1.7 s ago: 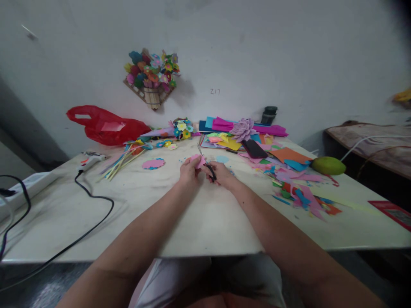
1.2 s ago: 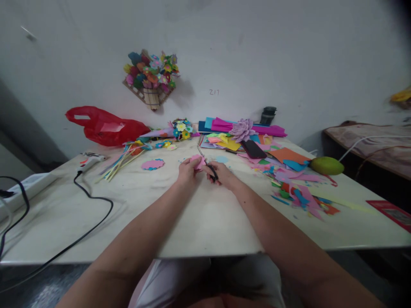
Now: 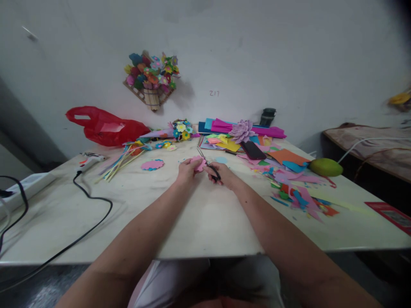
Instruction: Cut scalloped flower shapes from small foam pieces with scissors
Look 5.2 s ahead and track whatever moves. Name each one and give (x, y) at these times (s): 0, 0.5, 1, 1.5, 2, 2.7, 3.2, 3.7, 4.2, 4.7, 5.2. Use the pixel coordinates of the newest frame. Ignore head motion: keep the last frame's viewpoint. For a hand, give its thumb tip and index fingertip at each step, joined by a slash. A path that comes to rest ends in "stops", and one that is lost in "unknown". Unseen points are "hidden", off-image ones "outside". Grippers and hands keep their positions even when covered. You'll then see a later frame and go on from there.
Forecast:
black-handled scissors: (209, 166) (210, 166) (209, 166) (210, 165) (210, 165) (210, 166) (210, 166) (217, 160) (220, 159) (219, 158) (216, 160)
pink foam flower piece: (200, 163) (200, 164) (200, 164) (199, 163) (199, 163) (199, 164) (199, 163) (202, 163) (209, 170) (207, 169) (202, 163)
left hand: (204, 160)/(200, 160) (204, 160)/(200, 160) (204, 159)/(200, 160) (204, 159)/(200, 160) (205, 160)/(201, 161) (205, 160)/(201, 161) (203, 159)/(201, 160) (205, 159)/(202, 165) (215, 170)/(213, 163) (209, 165)/(206, 168) (205, 160)/(201, 162)
right hand: (203, 168)/(206, 172) (203, 169)/(207, 172) (203, 169)/(207, 172) (205, 166)/(207, 172) (206, 167)/(208, 172) (205, 169)/(209, 174) (206, 169)/(209, 172) (209, 166)/(212, 162) (212, 164)/(214, 158) (211, 165)/(214, 158) (210, 165)/(211, 163)

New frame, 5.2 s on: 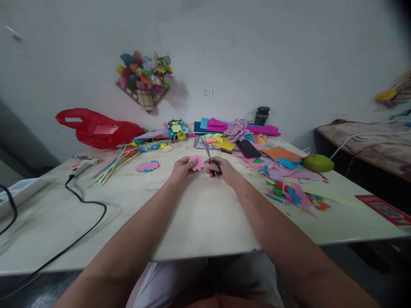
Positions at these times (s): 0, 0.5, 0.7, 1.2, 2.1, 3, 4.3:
right hand: (205, 165)/(206, 163) (204, 168)/(207, 171) (204, 169)/(207, 173) (203, 167)/(206, 172) stops

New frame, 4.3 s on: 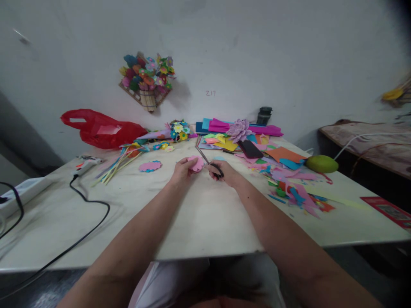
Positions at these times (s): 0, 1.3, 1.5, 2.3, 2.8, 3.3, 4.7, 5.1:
pink foam flower piece: (196, 163) (204, 171) (204, 171) (199, 165) (198, 162) (198, 161) (201, 164) (202, 165)
left hand: (199, 159)/(194, 161) (209, 169)/(204, 171) (206, 167)/(202, 169) (203, 164)/(200, 164) (203, 161)/(200, 161) (203, 161)/(201, 163) (203, 162)/(201, 164) (204, 163)/(199, 166)
right hand: (204, 167)/(207, 170) (209, 166)/(208, 157) (209, 166)/(210, 156) (208, 166)/(209, 159) (209, 165)/(210, 170) stops

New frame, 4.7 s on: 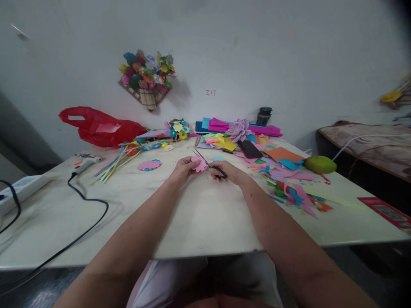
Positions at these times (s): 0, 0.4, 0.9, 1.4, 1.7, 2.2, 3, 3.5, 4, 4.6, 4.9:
black-handled scissors: (211, 166) (212, 166) (213, 167) (213, 167) (213, 167) (217, 158) (218, 157) (213, 160) (208, 164) stops
pink foam flower piece: (200, 163) (201, 164) (203, 164) (203, 164) (203, 164) (207, 170) (200, 166) (200, 165) (194, 160) stops
left hand: (202, 162)/(200, 163) (203, 163)/(199, 165) (204, 164)/(200, 166) (204, 164)/(201, 166) (204, 164)/(201, 166) (208, 170)/(204, 172) (204, 165)/(203, 165) (205, 166)/(203, 165) (200, 159)/(198, 160) stops
right hand: (208, 171)/(209, 173) (207, 171)/(210, 172) (206, 170)/(210, 172) (205, 171)/(210, 171) (205, 171)/(210, 171) (210, 164)/(212, 157) (211, 164)/(212, 157) (207, 167)/(208, 159) (203, 166)/(205, 168) stops

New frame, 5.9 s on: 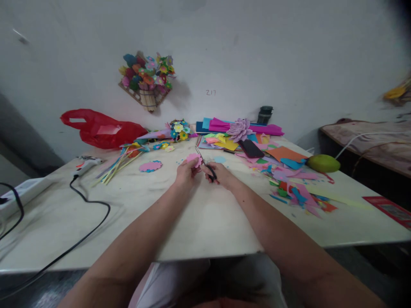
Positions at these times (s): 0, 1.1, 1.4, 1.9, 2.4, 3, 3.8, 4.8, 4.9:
black-handled scissors: (206, 165) (207, 165) (210, 164) (210, 166) (210, 166) (210, 166) (212, 164) (217, 159) (217, 158)
pink foam flower piece: (193, 161) (194, 160) (196, 160) (196, 161) (196, 161) (195, 161) (196, 162) (202, 165) (204, 167)
left hand: (199, 159)/(197, 159) (200, 158)/(198, 161) (203, 160)/(199, 163) (202, 161)/(200, 161) (202, 161)/(200, 161) (201, 161)/(200, 160) (204, 162)/(200, 165) (206, 168)/(205, 167) (208, 169)/(206, 168)
right hand: (199, 167)/(203, 172) (201, 167)/(204, 172) (206, 166)/(206, 172) (206, 168)/(207, 173) (206, 168)/(210, 173) (205, 169)/(209, 173) (208, 167)/(208, 172) (209, 166)/(212, 158) (209, 165)/(212, 157)

